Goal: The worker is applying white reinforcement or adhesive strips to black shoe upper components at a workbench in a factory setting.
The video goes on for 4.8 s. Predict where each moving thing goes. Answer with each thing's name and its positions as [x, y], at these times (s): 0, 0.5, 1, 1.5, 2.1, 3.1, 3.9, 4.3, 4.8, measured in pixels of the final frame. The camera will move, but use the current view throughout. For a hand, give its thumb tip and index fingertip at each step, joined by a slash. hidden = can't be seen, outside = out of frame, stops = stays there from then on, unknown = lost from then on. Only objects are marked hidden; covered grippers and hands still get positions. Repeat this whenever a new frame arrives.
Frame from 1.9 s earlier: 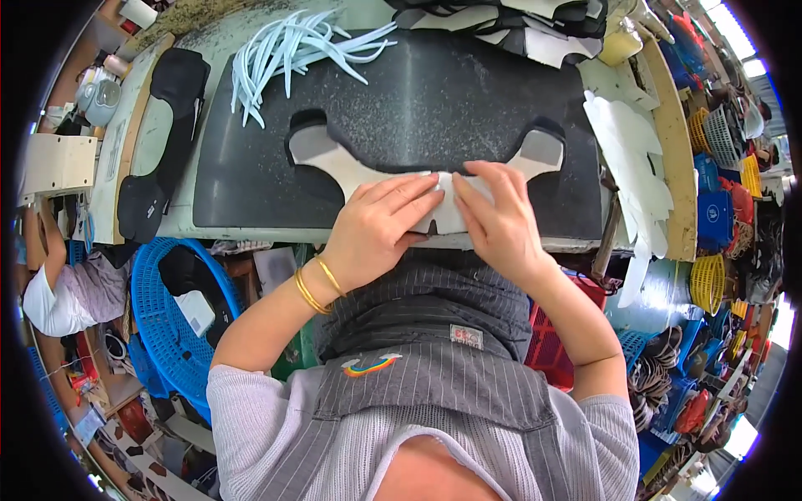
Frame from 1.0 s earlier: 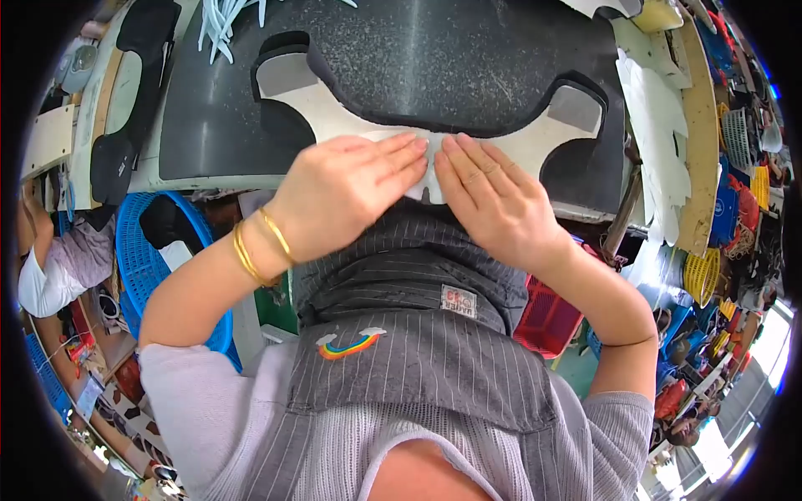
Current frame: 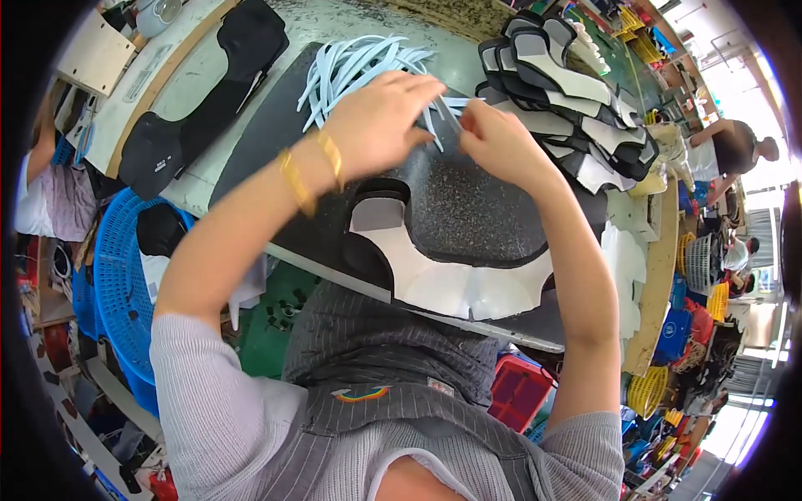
black shoe upper with pale lining: [466, 288] [461, 282] [478, 311] [485, 307] [454, 308] [435, 297] [439, 299] [437, 303] [443, 284]
white heel reinforcement piece: [469, 291] [463, 286] [484, 315] [494, 313] [444, 310] [413, 297] [421, 303] [420, 305] [445, 290]
light blue foam strip: [451, 110] [565, 318] [434, 317] [448, 315] [468, 283] [456, 275] [458, 274] [455, 277] [466, 266]
left hand: [421, 139]/[436, 101] [416, 304]/[429, 274] [401, 326]/[401, 283] [400, 322]/[401, 273] [424, 341]/[414, 273] [493, 361]/[493, 288] [505, 354]/[498, 284] [490, 354]/[496, 289] [462, 324]/[490, 293]
right hand: [463, 136]/[466, 130] [545, 315]/[555, 302] [410, 277]/[416, 274] [421, 281]/[426, 272] [471, 289]/[477, 282] [501, 283]/[509, 280] [530, 273]/[536, 267] [532, 271]/[537, 268] [543, 246]/[558, 248]

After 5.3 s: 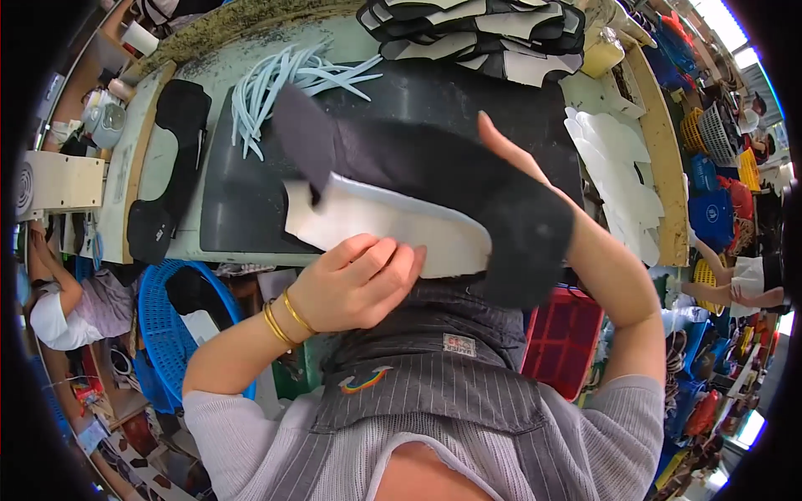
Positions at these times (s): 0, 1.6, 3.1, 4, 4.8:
black shoe upper with pale lining: [414, 200] [416, 235] [386, 234] [376, 228] [391, 231]
left hand: [398, 270]/[416, 254] [383, 225]/[383, 217] [467, 253]/[450, 231] [464, 202]/[444, 214] [473, 211]/[469, 203]
right hand: [470, 137]/[426, 172] [442, 240]/[437, 217] [482, 254]/[478, 238] [485, 209]/[489, 201] [494, 210]/[499, 204]

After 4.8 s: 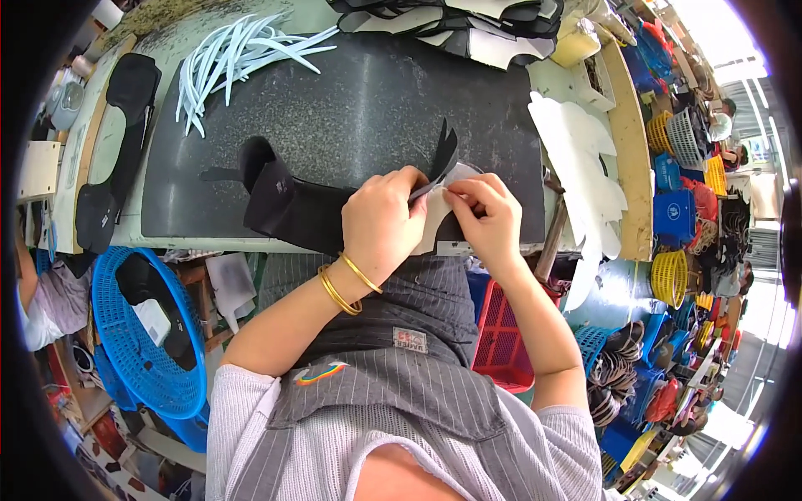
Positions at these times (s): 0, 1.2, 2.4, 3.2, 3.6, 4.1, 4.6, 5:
black shoe upper with pale lining: [336, 215] [331, 222] [331, 222] [350, 232] [355, 236] [359, 241] stops
left hand: [423, 195]/[419, 187] [423, 190]/[411, 195] [426, 197]/[418, 192] [424, 240]/[438, 210] [432, 241]/[448, 205] [441, 247]/[450, 209] [432, 239]/[446, 201] [435, 239]/[447, 200]
right hand: [447, 194]/[452, 188] [445, 212]/[442, 191] [447, 200]/[442, 182] [455, 162]/[459, 171] [455, 185]/[460, 173] [448, 185]/[452, 176] [450, 186]/[452, 174] [457, 182]/[468, 172]

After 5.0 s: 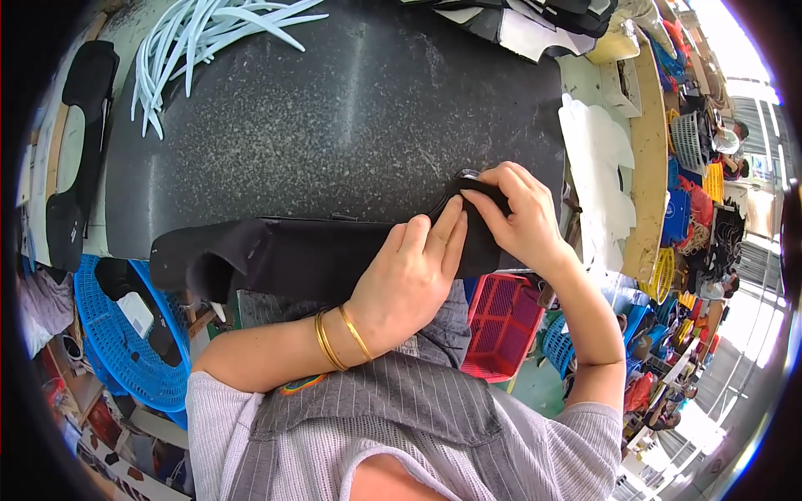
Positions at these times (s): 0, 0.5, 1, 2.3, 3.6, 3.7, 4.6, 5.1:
black shoe upper with pale lining: [351, 258] [355, 259] [325, 253] [330, 240] [334, 242] [346, 243] [356, 236] [344, 247]
left hand: [437, 261]/[455, 218] [429, 266]/[452, 212] [384, 276]/[407, 234] [258, 274]/[273, 253] [214, 201]/[220, 186] [209, 155]/[223, 161] [247, 180]/[235, 170] [227, 181]/[224, 148]
right hand: [469, 195]/[482, 184] [466, 218]/[484, 194] [463, 267]/[435, 238] [293, 281]/[306, 230] [283, 264]/[260, 203] [278, 265]/[255, 201] [268, 247]/[254, 207] [274, 260]/[246, 206]

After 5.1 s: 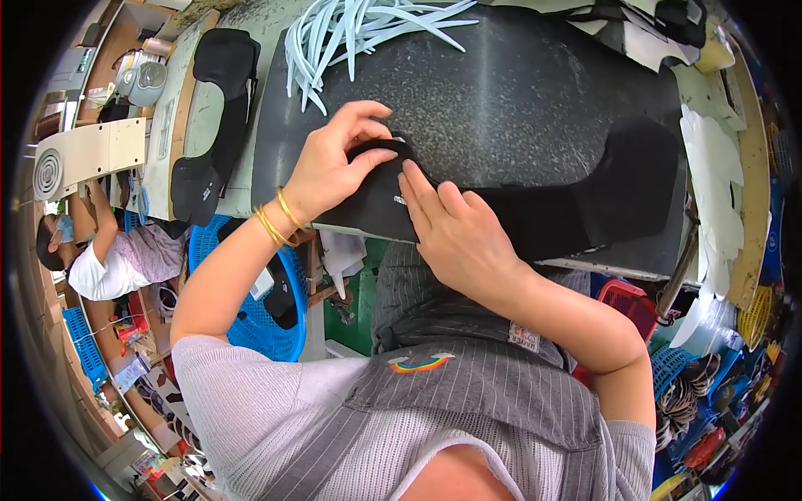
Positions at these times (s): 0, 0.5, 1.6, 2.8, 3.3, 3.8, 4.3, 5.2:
black shoe upper with pale lining: [511, 220] [495, 211] [507, 201] [435, 207] [230, 123] [217, 111] stops
black shoe upper with pale lining: hidden hidden hidden hidden hidden outside outside [509, 185]
left hand: [391, 156]/[390, 126] [396, 138]/[382, 100] [474, 255]/[502, 233] [373, 204]/[389, 181] [240, 134]/[239, 129] outside outside [667, 129]/[688, 119]
right hand: [428, 233]/[410, 179] [437, 246]/[404, 182] [538, 270]/[532, 237] [474, 200]/[441, 140] [541, 162]/[536, 174] outside [593, 11]/outside [670, 152]/[676, 147]

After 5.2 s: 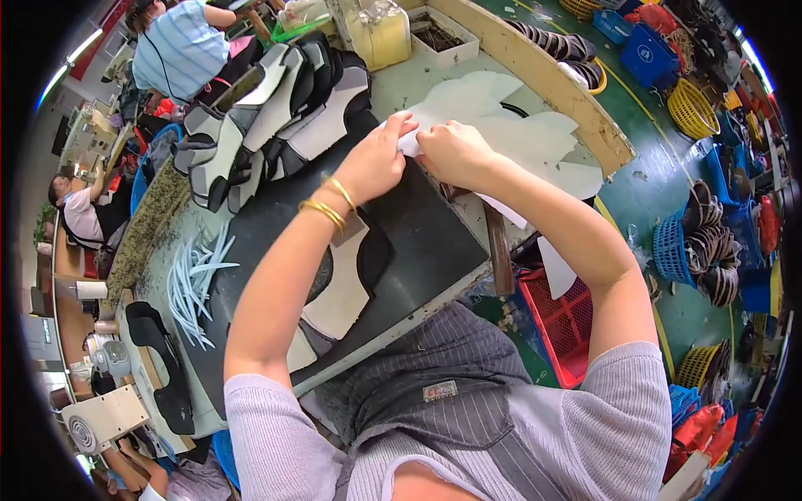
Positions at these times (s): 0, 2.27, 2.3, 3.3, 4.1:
white heel reinforcement piece: [411, 143] [322, 322] [321, 321] [316, 321] [313, 311]
left hand: [396, 153]/[405, 121] [299, 345]/[289, 334] [301, 345]/[293, 333] [328, 346]/[307, 305] [302, 334]/[295, 309]
right hand: [426, 156]/[431, 144] [330, 298]/[321, 280] [329, 298]/[321, 281] [340, 339]/[309, 307] [340, 306]/[315, 297]

